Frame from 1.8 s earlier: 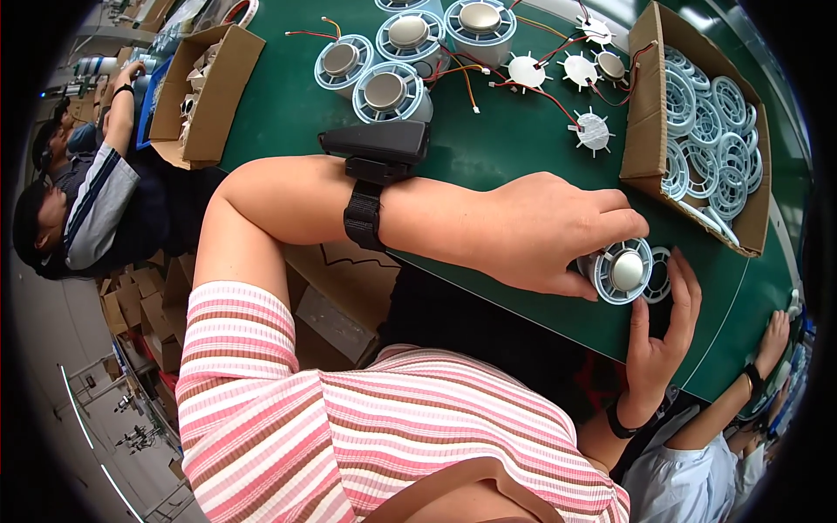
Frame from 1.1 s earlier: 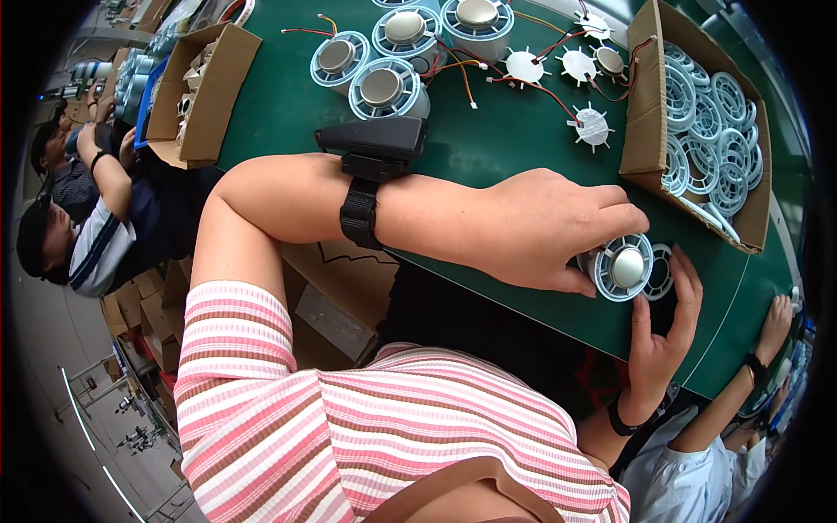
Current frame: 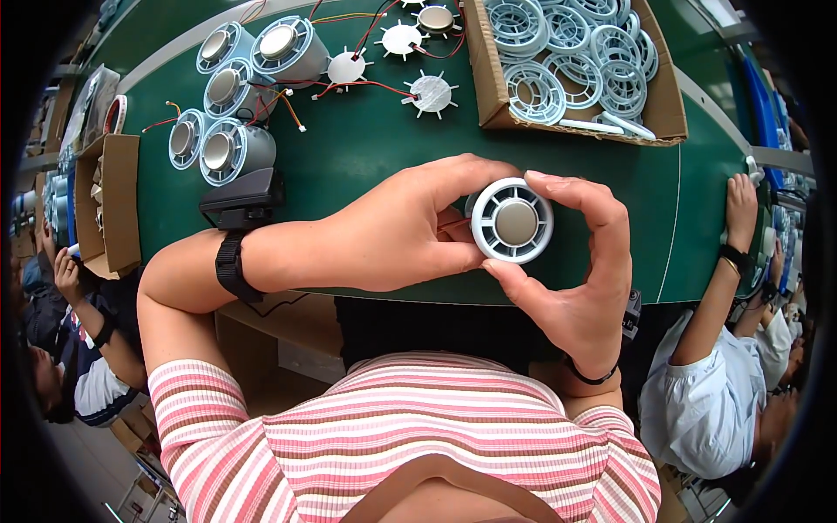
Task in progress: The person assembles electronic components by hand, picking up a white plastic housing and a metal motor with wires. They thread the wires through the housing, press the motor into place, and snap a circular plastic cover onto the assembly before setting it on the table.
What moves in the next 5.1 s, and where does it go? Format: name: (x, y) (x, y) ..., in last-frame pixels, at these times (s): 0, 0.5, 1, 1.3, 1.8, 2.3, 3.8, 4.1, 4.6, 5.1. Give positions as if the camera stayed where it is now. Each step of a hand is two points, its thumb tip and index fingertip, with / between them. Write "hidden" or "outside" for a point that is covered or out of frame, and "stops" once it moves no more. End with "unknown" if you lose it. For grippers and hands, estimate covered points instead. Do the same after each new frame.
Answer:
light blue cylindrical motor housing: (505, 220) (506, 227) (509, 225) (509, 232) (507, 236) (565, 228) hidden hidden hidden hidden
round spoked plastic cover: (513, 222) (565, 214) (516, 228) (517, 235) (516, 235) (579, 232) hidden hidden hidden hidden
light blue cylindrical motor housing: (235, 153) (235, 153) (235, 153) (235, 153) (235, 153) (235, 153) (497, 211) (509, 215) (513, 220) (516, 227)
round spoked plastic cover: hidden hidden hidden hidden hidden hidden (562, 215) (589, 214) (525, 225) (527, 230)
left hand: (483, 256)/(520, 181) (500, 263)/(530, 190) (494, 259)/(528, 188) (485, 266)/(521, 196) (499, 260)/(517, 198) (448, 252)/(470, 177) (456, 231)/(517, 166) (469, 240)/(523, 169) (473, 242)/(529, 178) (480, 246)/(534, 190)
right hand: (499, 258)/(546, 183) (515, 266)/(581, 189) (499, 268)/(543, 187) (501, 275)/(544, 199) (497, 281)/(530, 213) (564, 250)/(582, 193) (558, 247)/(566, 207) (567, 248)/(603, 178) (522, 263)/(553, 155) (531, 270)/(544, 167)

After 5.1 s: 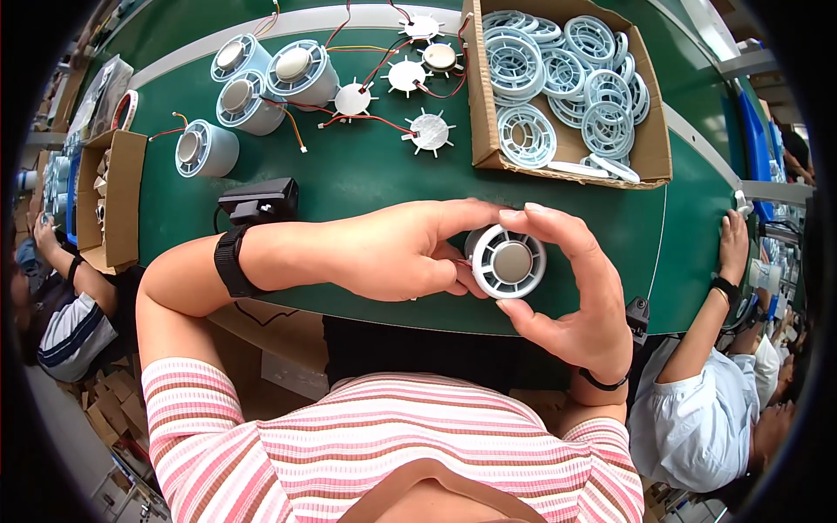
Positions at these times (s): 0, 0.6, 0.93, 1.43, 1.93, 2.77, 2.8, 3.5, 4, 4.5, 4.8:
light blue cylindrical motor housing: (501, 258) (503, 260) (609, 234) hidden hidden hidden hidden hidden hidden hidden hidden
round spoked plastic cover: (510, 261) (513, 264) (624, 233) hidden hidden hidden hidden hidden hidden hidden hidden
light blue cylindrical motor housing: (302, 73) (302, 73) (308, 70) (320, 63) (434, 232) (453, 244) (453, 245) (484, 256) (486, 261) stops
round spoked plastic cover: hidden hidden hidden hidden (587, 86) (549, 232) (549, 232) (492, 262) (493, 267) stops
left hand: (465, 274)/(520, 224) (505, 279)/(518, 231) (359, 116)/(396, 84) (312, 97)/(334, 37) (405, 273)/(456, 217) (439, 289)/(473, 207) (442, 290)/(476, 209) (465, 291)/(505, 225) (452, 305)/(501, 237) (463, 297)/(496, 241) (491, 281)/(506, 240)
right hand: (513, 299)/(529, 204) (509, 295)/(517, 221) (604, 262)/(627, 206) (556, 92)/(562, 69) (601, 89)/(595, 66) (524, 256)/(581, 197) (526, 256)/(583, 197) (487, 300)/(523, 201) (486, 304)/(511, 226) (491, 306)/(510, 228) (494, 301)/(499, 234)

